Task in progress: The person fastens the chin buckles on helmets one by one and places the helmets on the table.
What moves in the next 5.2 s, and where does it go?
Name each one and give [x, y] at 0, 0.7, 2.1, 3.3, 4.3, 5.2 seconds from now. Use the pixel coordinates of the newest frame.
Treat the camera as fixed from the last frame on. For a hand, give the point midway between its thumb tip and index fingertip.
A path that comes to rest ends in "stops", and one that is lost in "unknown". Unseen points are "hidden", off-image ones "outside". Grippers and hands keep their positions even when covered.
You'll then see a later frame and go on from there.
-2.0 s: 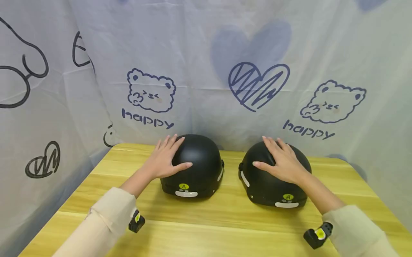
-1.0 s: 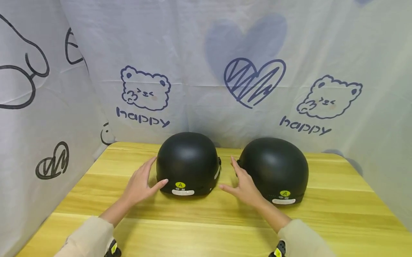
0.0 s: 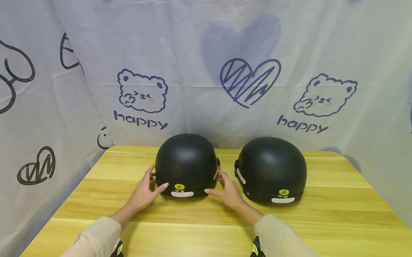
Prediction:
black helmet with chin strap: [186, 166] [186, 166] [185, 166] [188, 158] [190, 143] [187, 140]
left hand: [161, 171] [162, 173] [161, 173] [160, 165] [160, 149] [155, 141]
right hand: [210, 176] [209, 175] [208, 176] [213, 169] [217, 152] [216, 144]

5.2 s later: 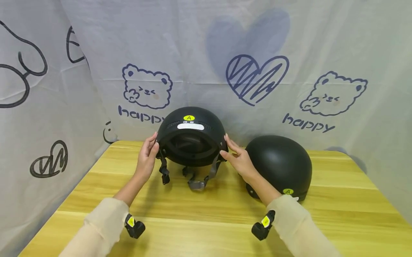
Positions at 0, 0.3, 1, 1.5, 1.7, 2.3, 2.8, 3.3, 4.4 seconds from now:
black helmet with chin strap: [191, 138] [194, 137] [194, 137] [193, 142] [193, 149] [193, 152] [191, 154] stops
left hand: [159, 138] [162, 138] [162, 139] [159, 139] [160, 142] [160, 148] [161, 154] stops
right hand: [221, 142] [218, 143] [219, 151] [218, 148] [219, 148] [219, 145] [215, 143] [209, 142] [207, 137]

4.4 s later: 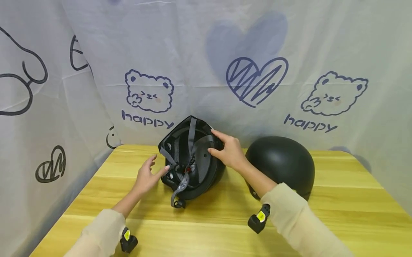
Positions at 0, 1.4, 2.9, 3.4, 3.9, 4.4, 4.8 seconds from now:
left hand: [164, 159] [177, 165] [170, 166] [174, 158] [173, 148] [172, 144] [171, 142]
right hand: [208, 139] [205, 139] [211, 139] [218, 140] [223, 145] stops

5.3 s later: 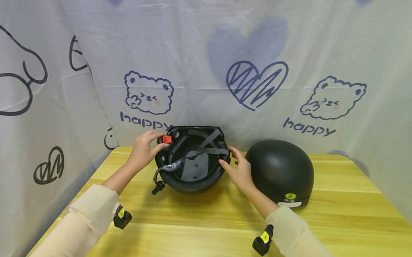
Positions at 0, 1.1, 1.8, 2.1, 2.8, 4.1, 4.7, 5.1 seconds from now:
left hand: [167, 139] [164, 139] [162, 138] [161, 137] [162, 138] [162, 136] stops
right hand: [222, 152] [171, 183] [157, 176] [156, 171] [160, 177] [167, 166] [177, 163] [175, 169]

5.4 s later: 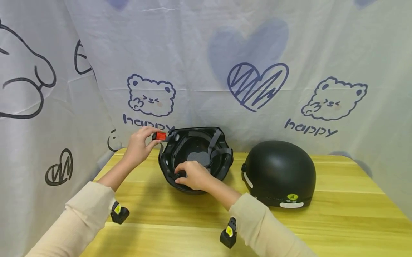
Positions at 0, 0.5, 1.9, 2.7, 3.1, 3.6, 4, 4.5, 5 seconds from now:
left hand: [163, 136] [165, 135] [174, 142] [178, 144] [181, 147] [181, 147] [180, 147] [181, 149] [183, 154]
right hand: [175, 175] [178, 158] [188, 146] [191, 147] [191, 147] [188, 149] [189, 150] [190, 153] [191, 155]

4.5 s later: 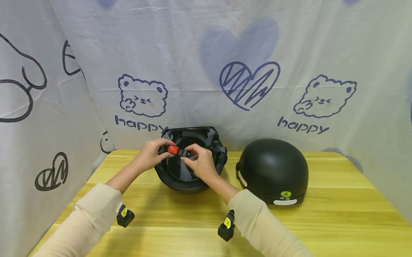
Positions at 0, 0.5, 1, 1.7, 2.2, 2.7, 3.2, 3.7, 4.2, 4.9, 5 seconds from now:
left hand: [174, 149] [176, 154] [178, 159] [164, 145] [161, 144] [160, 141] [160, 136] [162, 134] [164, 135] stops
right hand: [183, 153] [184, 155] [182, 158] [185, 153] [192, 146] [206, 140] [211, 139] [212, 137] [211, 139] [210, 142] [210, 143]

